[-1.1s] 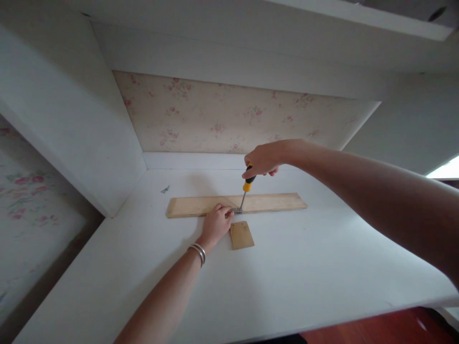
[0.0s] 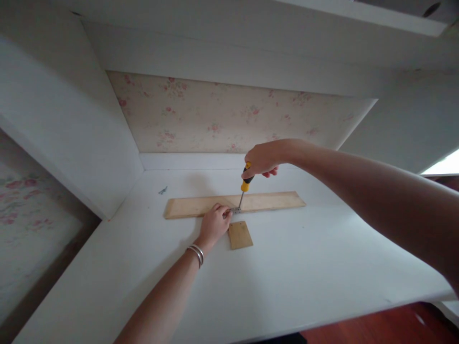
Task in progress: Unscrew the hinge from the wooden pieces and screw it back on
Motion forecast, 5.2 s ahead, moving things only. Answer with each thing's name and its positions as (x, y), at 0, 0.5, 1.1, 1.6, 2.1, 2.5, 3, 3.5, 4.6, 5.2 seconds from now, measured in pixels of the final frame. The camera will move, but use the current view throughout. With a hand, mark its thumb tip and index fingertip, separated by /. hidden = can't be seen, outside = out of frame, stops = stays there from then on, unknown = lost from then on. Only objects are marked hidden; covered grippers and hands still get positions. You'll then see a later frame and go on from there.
yellow and black screwdriver: (245, 185) (243, 184) (243, 183) (245, 182) (246, 183) (245, 183) (245, 182) (242, 183) (247, 177) (249, 175)
small metal hinge: (236, 210) (235, 211) (236, 211) (237, 210) (236, 210) (236, 210) (237, 210) (237, 210) (241, 197) (243, 195)
right hand: (242, 180)/(254, 176) (241, 176)/(246, 170) (243, 173)/(246, 168) (243, 171)/(253, 167) (244, 171)/(253, 169) (241, 171)/(255, 169) (242, 172)/(252, 168) (238, 173)/(246, 171) (245, 169)/(250, 165) (250, 169)/(248, 166)

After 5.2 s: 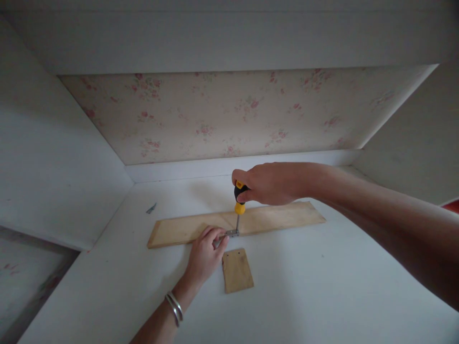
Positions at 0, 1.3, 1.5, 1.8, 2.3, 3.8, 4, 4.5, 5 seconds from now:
yellow and black screwdriver: (240, 206) (237, 209) (236, 212) (234, 213) (232, 214) (270, 272) (274, 274) (276, 267) (263, 274)
left hand: (226, 238)/(226, 234) (224, 240)/(225, 236) (224, 243)/(225, 238) (223, 245)/(223, 238) (221, 244)/(220, 232) (142, 227)/(143, 228) (144, 223)/(143, 222) (150, 216)/(147, 217) (147, 223)/(145, 227)
right hand: (239, 200)/(240, 189) (228, 197)/(243, 184) (225, 201)/(243, 185) (219, 201)/(244, 186) (215, 196)/(238, 198) (284, 294)/(278, 265) (284, 317)/(280, 276) (270, 317)/(272, 284) (260, 325)/(262, 296)

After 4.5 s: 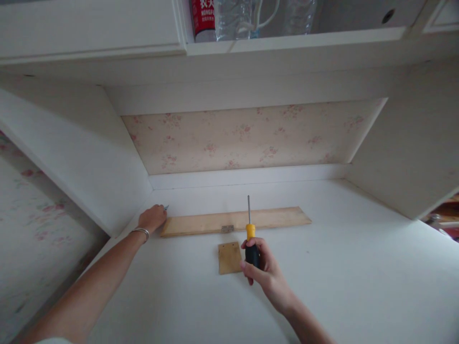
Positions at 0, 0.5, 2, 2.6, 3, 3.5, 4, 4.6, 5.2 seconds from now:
yellow and black screwdriver: (251, 235) (242, 240) (230, 253) (230, 253) (230, 252) (231, 254) (245, 242) (255, 238) (272, 234)
small metal screw: hidden (164, 209) (204, 209) (205, 211) (205, 211) (204, 212) (226, 194) (261, 189) (245, 202)
left hand: (165, 211)/(162, 214) (163, 215)/(161, 219) (207, 214)/(208, 216) (208, 215)/(209, 217) (207, 216)/(209, 216) (208, 217)/(209, 218) (213, 228)/(215, 229) (218, 238)/(222, 235) (217, 239)/(221, 236)
right hand: (243, 264)/(248, 248) (237, 270)/(241, 257) (230, 276)/(230, 278) (231, 276)/(231, 279) (231, 277)/(231, 278) (233, 276)/(232, 278) (244, 273)/(242, 258) (257, 272)/(249, 251) (272, 245)/(275, 236)

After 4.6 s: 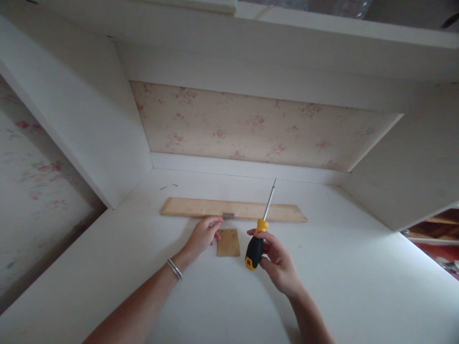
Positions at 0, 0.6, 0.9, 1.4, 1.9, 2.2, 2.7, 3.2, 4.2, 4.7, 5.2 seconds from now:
yellow and black screwdriver: (262, 226) (279, 225) (289, 229) (280, 231) (276, 226) (273, 225) (272, 226) (272, 224) (274, 224) (278, 224) (285, 217)
small square wooden piece: (228, 243) (228, 243) (228, 243) (228, 243) (228, 243) (228, 243) (228, 243) (228, 243) (224, 233) (228, 230) (228, 229)
small metal screw: (275, 182) (255, 192) (246, 210) (236, 222) (235, 220) (235, 221) (235, 221) (235, 221) (237, 219) stops
right hand: (259, 257)/(255, 237) (278, 235)/(282, 227) (298, 229)/(290, 225) (289, 226)/(283, 231) (286, 222)/(280, 224) (284, 221)/(278, 223) (284, 221)/(277, 223) (284, 221)/(278, 223) (287, 221)/(279, 222) (293, 221)/(283, 222) (303, 210)/(289, 214)

